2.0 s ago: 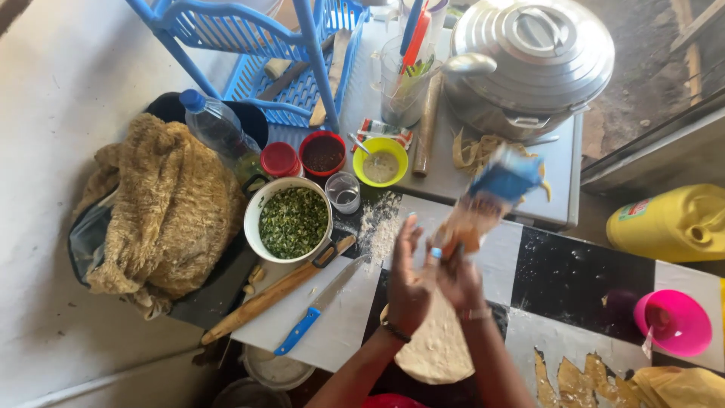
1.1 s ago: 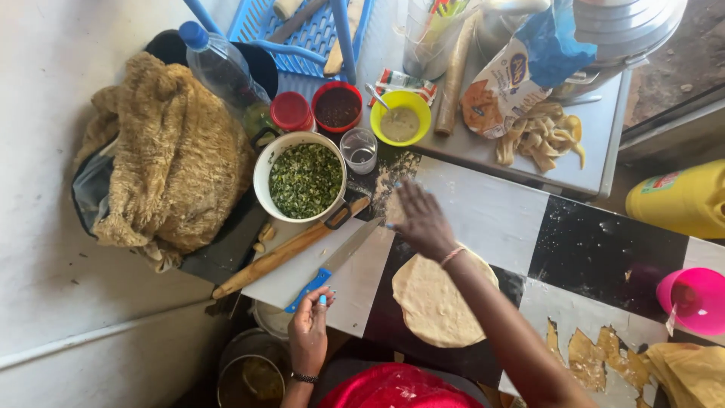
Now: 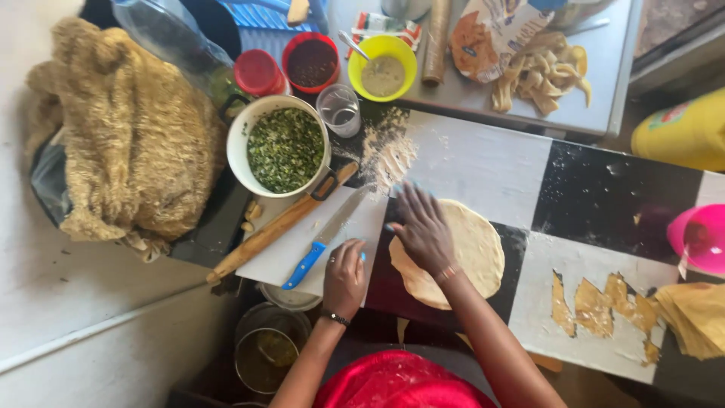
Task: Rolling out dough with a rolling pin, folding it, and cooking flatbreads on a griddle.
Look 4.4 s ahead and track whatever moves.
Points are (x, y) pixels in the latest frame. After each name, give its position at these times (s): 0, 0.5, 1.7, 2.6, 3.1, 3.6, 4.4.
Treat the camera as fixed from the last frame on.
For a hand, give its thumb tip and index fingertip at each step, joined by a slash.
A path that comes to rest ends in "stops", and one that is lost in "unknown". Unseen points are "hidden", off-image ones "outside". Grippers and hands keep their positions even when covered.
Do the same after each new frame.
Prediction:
wooden rolling pin: (282, 224) (282, 224) (402, 255) (456, 272) (423, 282) (488, 276) (503, 274)
round sheet of dough: (447, 253) (447, 253) (447, 253) (475, 257) (455, 259) (491, 250) (453, 251)
left hand: (359, 258)/(365, 241) (371, 256)/(379, 242) (423, 285)/(414, 266) (499, 289)/(486, 264) (394, 249)/(423, 239) (482, 260)/(463, 229) (504, 263)/(463, 233)
right hand: (382, 227)/(396, 189) (454, 270)/(482, 240) (432, 327)/(431, 296) (457, 344)/(472, 324) (457, 344)/(463, 325) (470, 340)/(485, 335) (529, 342)/(538, 321)

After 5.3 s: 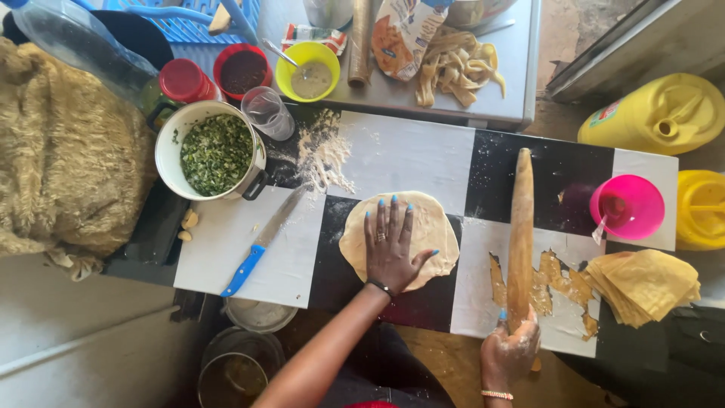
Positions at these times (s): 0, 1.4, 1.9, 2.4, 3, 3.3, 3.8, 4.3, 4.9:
wooden rolling pin: (521, 252) (524, 227) (516, 228) (377, 188) (391, 181) (419, 258) (424, 248) (381, 202) (391, 233)
left hand: (435, 250)/(412, 205) (346, 250)/(331, 225) (386, 252)/(367, 219) (344, 205)/(317, 178) (357, 180)/(315, 151) (381, 294)/(350, 263) (383, 269)/(349, 242) (341, 205)/(318, 179) (359, 248)/(329, 226)
right hand: (505, 313)/(531, 306) (354, 264)/(351, 233) (513, 275)/(532, 274) (412, 187)/(423, 154) (426, 159)/(446, 121) (458, 291)/(473, 240) (466, 264)/(475, 213) (417, 170)/(440, 132) (447, 233)/(462, 187)

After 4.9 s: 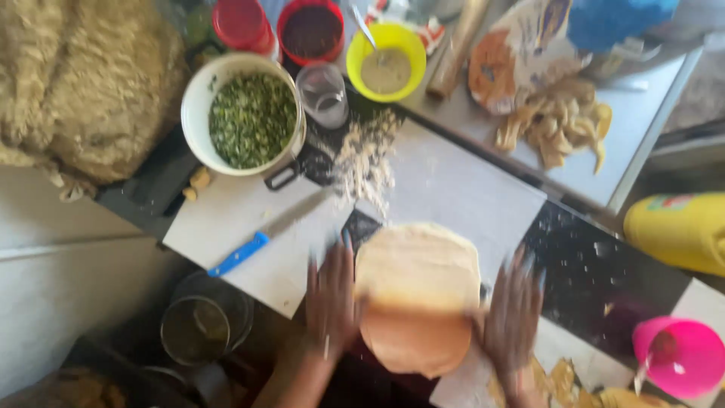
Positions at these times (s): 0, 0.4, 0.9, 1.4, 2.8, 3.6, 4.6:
wooden rolling pin: (419, 299) (413, 261) (412, 276) (413, 334) (494, 290) (494, 291) (408, 299)
round sheet of dough: (417, 298) (417, 298) (417, 298) (417, 298) (415, 287) (429, 287) (429, 287)
left hand: (371, 277)/(349, 242) (369, 230)/(332, 199) (367, 295)/(346, 256) (357, 326)/(332, 294) (507, 290)/(454, 270) (451, 240)/(446, 190) (352, 305)/(354, 255)
right hand: (473, 301)/(509, 255) (496, 228)/(540, 198) (466, 290)/(493, 251) (470, 340)/(481, 319) (533, 317)/(533, 295) (558, 317)/(580, 296) (422, 356)/(460, 329)

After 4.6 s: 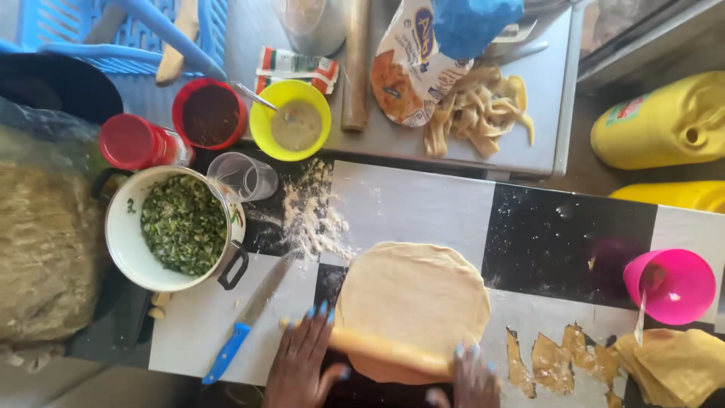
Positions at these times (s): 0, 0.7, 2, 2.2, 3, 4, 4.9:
wooden rolling pin: (387, 351) (411, 294) (442, 295) (435, 327) (408, 391) (415, 277) (405, 311)
left hand: (348, 359)/(332, 311) (372, 283)/(351, 241) (423, 270)/(413, 227) (411, 310)/(398, 259) (350, 385)/(338, 345) (365, 224)/(340, 186) (358, 303)/(342, 262)
right hand: (433, 381)/(460, 340) (465, 297)/(496, 261) (515, 305)/(550, 280) (495, 336)/(537, 307) outside/(474, 377) (502, 239)/(548, 215) (454, 329)/(483, 293)

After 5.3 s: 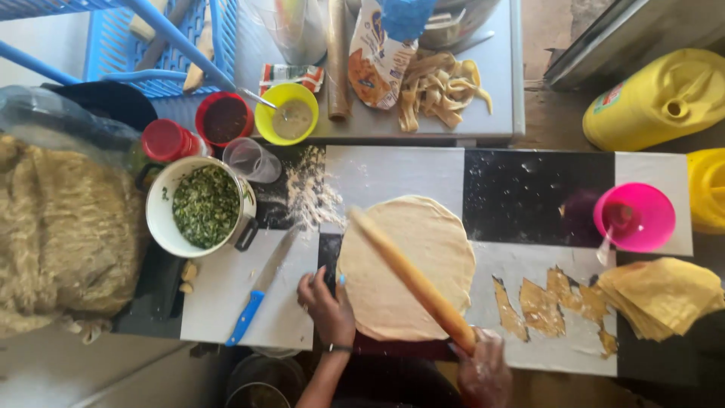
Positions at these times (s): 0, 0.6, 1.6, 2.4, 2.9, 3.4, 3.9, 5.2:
wooden rolling pin: (417, 286) (416, 293) (416, 292) (485, 268) (522, 261) (531, 255) (512, 255) (556, 245)
round sheet of dough: (406, 267) (437, 275) (387, 280) (401, 279) (403, 276) (403, 272) (402, 278) (405, 284)
left hand: (335, 282)/(322, 270) (428, 289)/(411, 268) (404, 276)/(385, 252) (488, 307)/(448, 264) (480, 301)/(469, 266) (444, 338)/(436, 299) (358, 301)/(337, 287) (353, 255)/(362, 230)
right hand: (456, 346)/(475, 328) (421, 365)/(425, 349) (435, 374)/(446, 352) (545, 331)/(550, 314) (572, 338)/(575, 316) (542, 347)/(552, 335) (515, 337)/(523, 338) (417, 250)/(419, 234)

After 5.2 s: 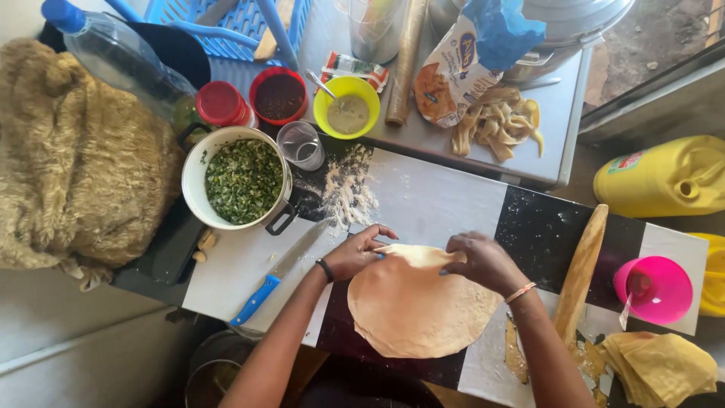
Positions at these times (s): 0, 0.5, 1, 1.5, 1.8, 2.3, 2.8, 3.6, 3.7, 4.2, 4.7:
wooden rolling pin: (578, 283) (578, 283) (578, 283) (578, 283) (578, 283) (578, 283) (573, 291) (392, 270) (391, 271) (404, 247) (399, 278)
round sheet of dough: (423, 299) (426, 287) stops
left hand: (383, 261)/(397, 238) (379, 259)/(363, 219) (363, 302)/(344, 274) (338, 306)/(327, 281) (376, 284)/(372, 253) (359, 247)/(357, 222) (320, 289)/(313, 273) (333, 243)/(302, 217) (337, 245)/(306, 220) (360, 220)/(347, 187) (360, 282)/(347, 249)
right hand: (445, 271)/(450, 255) (486, 248)/(499, 241) (329, 233)/(330, 196) (397, 253)/(410, 224) (381, 360)/(384, 324) (369, 274)/(380, 245) (536, 339)/(575, 338) (430, 242)/(450, 210) (429, 254)/(449, 219) (447, 208)/(488, 181) (445, 287)/(468, 256)

